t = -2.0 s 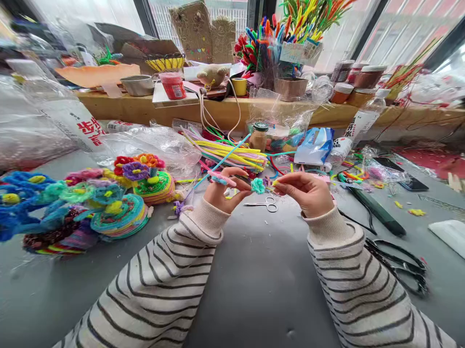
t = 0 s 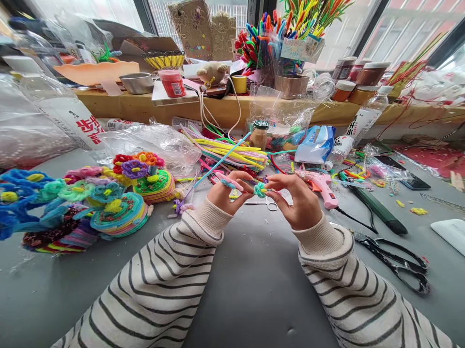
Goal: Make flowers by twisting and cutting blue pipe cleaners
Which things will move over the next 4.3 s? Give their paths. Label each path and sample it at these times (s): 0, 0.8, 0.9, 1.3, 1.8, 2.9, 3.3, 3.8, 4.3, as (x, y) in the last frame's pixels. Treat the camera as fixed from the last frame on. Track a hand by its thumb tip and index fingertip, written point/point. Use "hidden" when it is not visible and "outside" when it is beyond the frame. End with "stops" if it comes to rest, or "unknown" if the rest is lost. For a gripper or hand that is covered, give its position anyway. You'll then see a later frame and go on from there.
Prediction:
right hand: (272, 193)/(269, 181) (272, 190)/(267, 191) (272, 190)/(267, 191) (273, 191)/(267, 191) (272, 190)/(267, 192) (269, 193)/(264, 193) stops

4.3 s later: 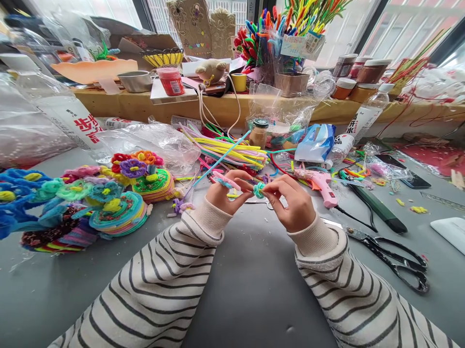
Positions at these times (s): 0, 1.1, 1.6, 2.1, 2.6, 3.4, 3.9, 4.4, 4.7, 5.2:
left hand: (254, 197)/(250, 182) (255, 195)/(248, 176) (255, 194)/(248, 175) (254, 194)/(250, 178) (253, 196)/(253, 187) (254, 195)/(252, 186) (257, 193)/(249, 178) (254, 185)/(256, 185) (247, 180)/(244, 182) (250, 185)/(249, 184)

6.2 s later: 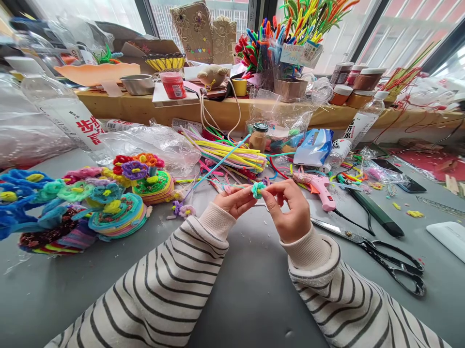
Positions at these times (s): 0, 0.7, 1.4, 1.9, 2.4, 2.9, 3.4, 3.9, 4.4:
turquoise pipe cleaner flower with stem: (258, 189) (258, 190) (258, 191) (258, 191) (258, 190) (257, 190) (256, 191) (262, 216) (261, 223)
pink and blue pipe cleaner loop: (226, 189) (226, 190) (227, 190) (226, 190) (227, 189) (227, 188) (225, 188) (234, 193) (238, 196)
left hand: (250, 189)/(250, 188) (251, 191)/(252, 188) (251, 190)/(253, 188) (252, 190)/(253, 189) (250, 190)/(252, 188) (249, 188)/(248, 188) (249, 187)/(247, 188) (260, 206)/(254, 213) (263, 214)/(258, 217)
right hand: (266, 195)/(266, 195) (267, 194)/(267, 195) (265, 195)/(266, 196) (265, 195)/(266, 198) (265, 195)/(267, 196) (275, 191)/(271, 193) (264, 195)/(262, 200) (270, 189)/(262, 197) (270, 189)/(263, 197)

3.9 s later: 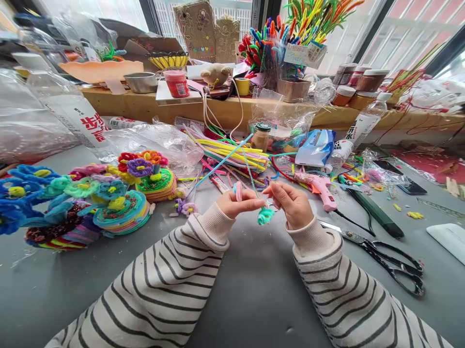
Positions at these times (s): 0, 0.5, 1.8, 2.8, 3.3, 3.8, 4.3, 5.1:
turquoise pipe cleaner flower with stem: (264, 215) (264, 221) (255, 208) (257, 219) stops
left hand: (263, 205)/(257, 211) (266, 213)/(261, 216) (258, 198)/(254, 202) (262, 205)/(261, 215) (261, 204)/(256, 215) stops
right hand: (273, 188)/(265, 196) (273, 188)/(266, 196) (276, 207)/(279, 209) (269, 227)/(272, 226) (265, 224)/(270, 226) (261, 219)/(276, 224) (283, 219)/(264, 229) (270, 224)/(269, 230)

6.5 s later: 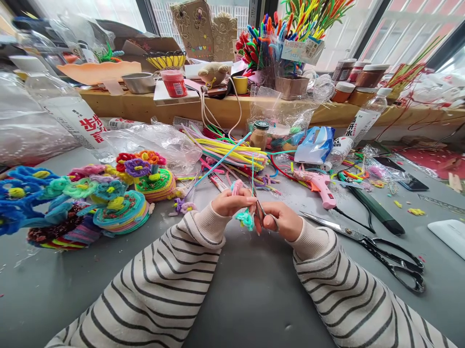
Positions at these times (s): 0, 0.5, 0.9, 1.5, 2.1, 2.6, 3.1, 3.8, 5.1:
small silver scissors: (259, 210) (258, 209) (257, 206) (264, 197) (264, 200) (263, 199) (263, 199) (262, 201) (260, 203)
left hand: (257, 202)/(247, 210) (256, 201)/(246, 210) (257, 198)/(250, 209) (257, 202)/(251, 214) (259, 206)/(253, 216) (262, 204)/(256, 215) (260, 201)/(255, 207) stops
right hand: (267, 221)/(261, 233) (262, 220)/(263, 234) (259, 215)/(264, 231) (277, 208)/(260, 224) (270, 211)/(261, 226) (268, 208)/(265, 226) (269, 208)/(266, 227) (262, 214)/(259, 226) (262, 218)/(264, 231)

